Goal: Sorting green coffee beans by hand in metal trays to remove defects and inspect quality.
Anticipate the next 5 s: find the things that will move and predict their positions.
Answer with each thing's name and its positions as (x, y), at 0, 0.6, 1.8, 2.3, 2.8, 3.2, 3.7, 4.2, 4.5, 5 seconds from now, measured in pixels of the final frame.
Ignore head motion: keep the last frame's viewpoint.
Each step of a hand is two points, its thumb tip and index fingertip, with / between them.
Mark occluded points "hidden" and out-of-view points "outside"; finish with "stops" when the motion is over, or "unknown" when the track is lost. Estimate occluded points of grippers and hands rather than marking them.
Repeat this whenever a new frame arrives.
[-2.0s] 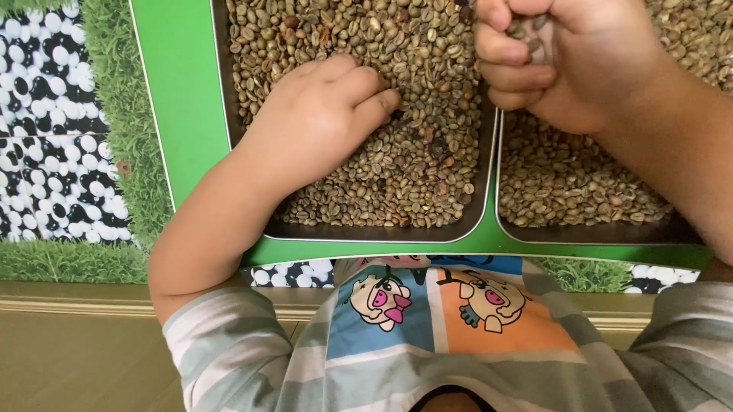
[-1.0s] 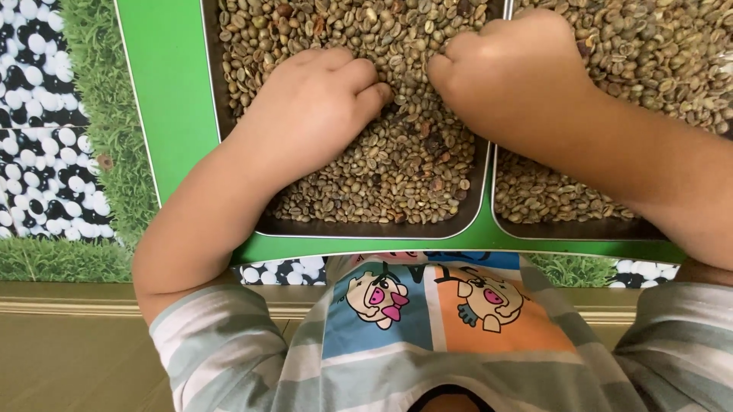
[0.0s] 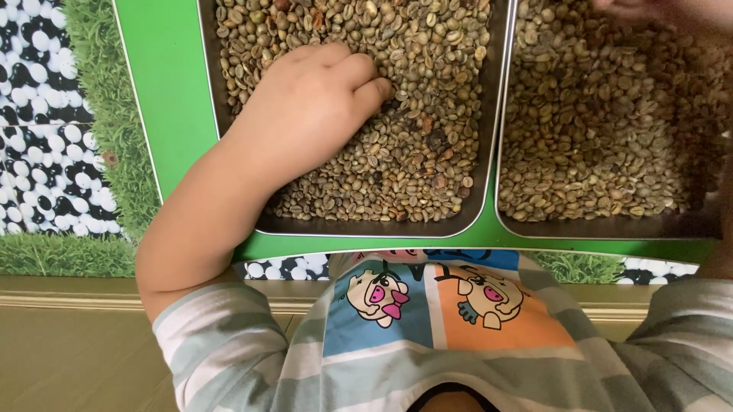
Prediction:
left hand: (365, 105)/(378, 82) (367, 100)/(376, 79) (367, 106)/(376, 84) (378, 113)/(394, 66) (376, 123)/(386, 104) (385, 154)/(395, 125) (386, 96)/(378, 58) (378, 183)/(387, 37) (374, 212)/(401, 61) (381, 174)/(386, 15)

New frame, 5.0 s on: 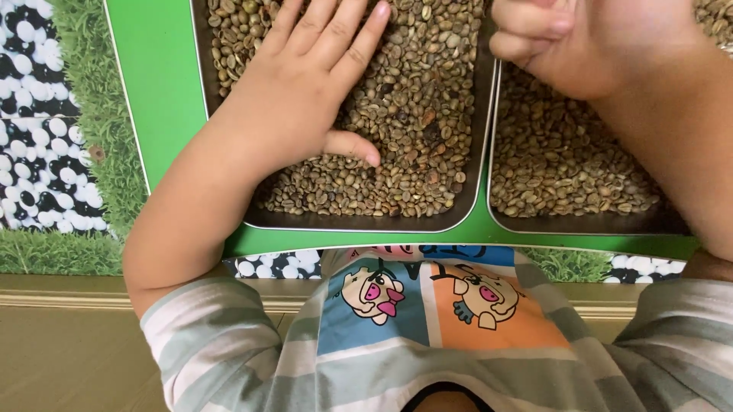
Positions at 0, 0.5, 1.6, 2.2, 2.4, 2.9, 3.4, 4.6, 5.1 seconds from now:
left hand: (376, 171)/(381, 7) (372, 162)/(370, 21) (376, 154)/(376, 20) (374, 146)/(376, 23) (374, 146)/(376, 24) (379, 143)/(378, 23) stops

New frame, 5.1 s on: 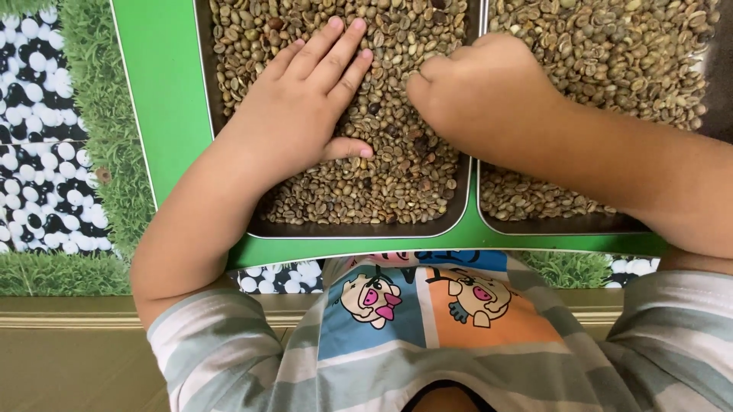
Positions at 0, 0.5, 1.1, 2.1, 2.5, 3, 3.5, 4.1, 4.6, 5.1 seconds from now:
left hand: (369, 150)/(365, 46) (369, 152)/(364, 46) (370, 151)/(365, 45) (367, 151)/(365, 47) (371, 151)/(364, 49) (371, 159)/(368, 51) (370, 156)/(365, 48) (369, 142)/(374, 63) (368, 144)/(370, 60) (368, 150)/(369, 59)
right hand: (431, 92)/(437, 93) outside/(467, 28) (426, 134)/(430, 127) (407, 99)/(414, 86) (402, 82)/(404, 75) (481, 34)/(497, 51) (465, 9)/(479, 55) (427, 83)/(450, 68) (443, 105)/(443, 100) (494, 104)/(493, 117)

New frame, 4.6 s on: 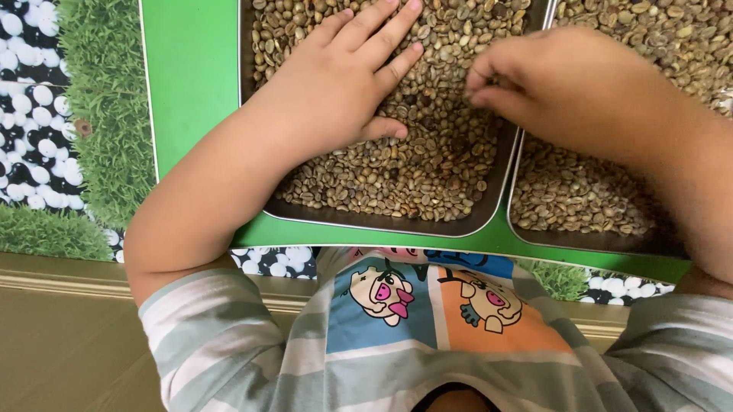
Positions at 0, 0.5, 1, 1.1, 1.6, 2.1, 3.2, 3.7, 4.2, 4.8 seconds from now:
left hand: (401, 129)/(417, 41) (401, 135)/(417, 40) (403, 133)/(418, 43) (402, 131)/(419, 42) (398, 128)/(416, 42) (399, 128)/(415, 46) (427, 178)/(466, 53) (415, 23)/outside (411, 194)/(466, 146) (383, 191)/(399, 58)
right hand: (489, 98)/(489, 92) (544, 103)/(545, 116) (608, 92)/(615, 108) (605, 99)/(610, 111) (470, 62)/(480, 30) (496, 9)/(485, 21) (476, 36)/(482, 23) (490, 45)/(494, 37) (519, 13)/(518, 14) (451, 184)/(406, 78)

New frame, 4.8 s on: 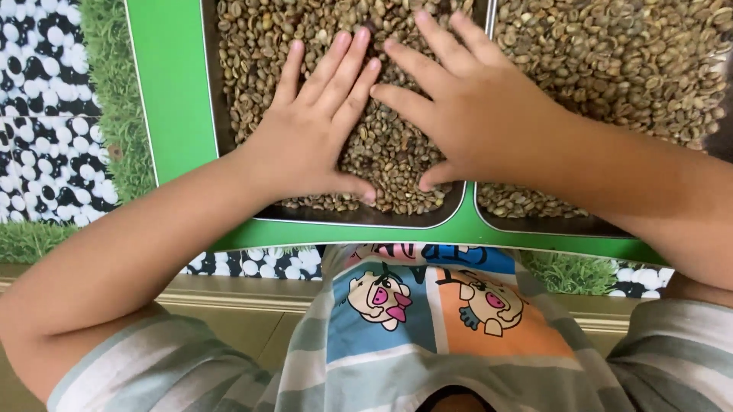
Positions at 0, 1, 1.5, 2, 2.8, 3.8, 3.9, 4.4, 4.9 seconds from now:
left hand: (370, 198)/(374, 65) (350, 232)/(377, 149) (347, 79)/(363, 11) (370, 68)/outside (352, 101)/(371, 28) (341, 80)/(350, 44) (343, 80)/(350, 45) (350, 81)/(350, 42) (349, 82)/(349, 44)
right hand: (436, 187)/(377, 85) (433, 191)/(396, 146) (413, 40)/(390, 0) (406, 90)/(408, 83) (404, 127)/(417, 98) (439, 67)/(437, 79) (469, 38)/(463, 33) (403, 154)/(421, 137) (409, 83)/(412, 97)

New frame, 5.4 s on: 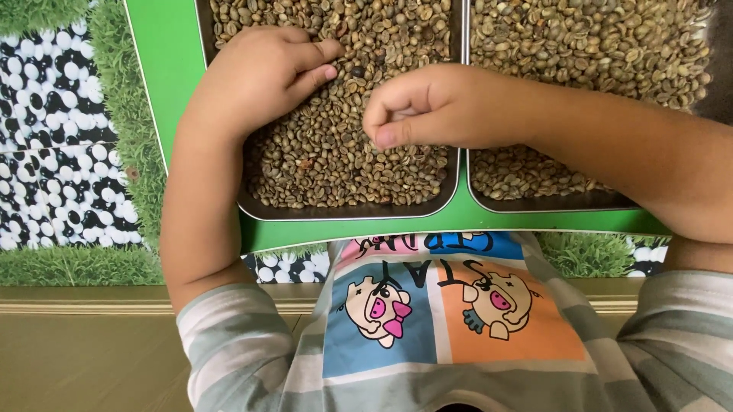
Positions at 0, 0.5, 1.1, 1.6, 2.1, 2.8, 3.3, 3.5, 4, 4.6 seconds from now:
left hand: (327, 70)/(328, 54) (326, 71)/(329, 45) (332, 89)/(324, 61) (330, 81)/(340, 57) (329, 92)/(338, 48) (339, 91)/(336, 54) (336, 98)/(336, 55) (338, 104)/(337, 62) (343, 102)/(344, 65) (332, 87)/(337, 66)
right hand: (384, 142)/(380, 149) (429, 4)/(438, 27) (414, 103)/(428, 79) (441, 16)/(459, 55) (486, 79)/(483, 92) (440, 97)/(417, 77) (451, 135)/(409, 105) (437, 123)/(414, 117) (459, 35)/(454, 76) (439, 73)/(429, 52)

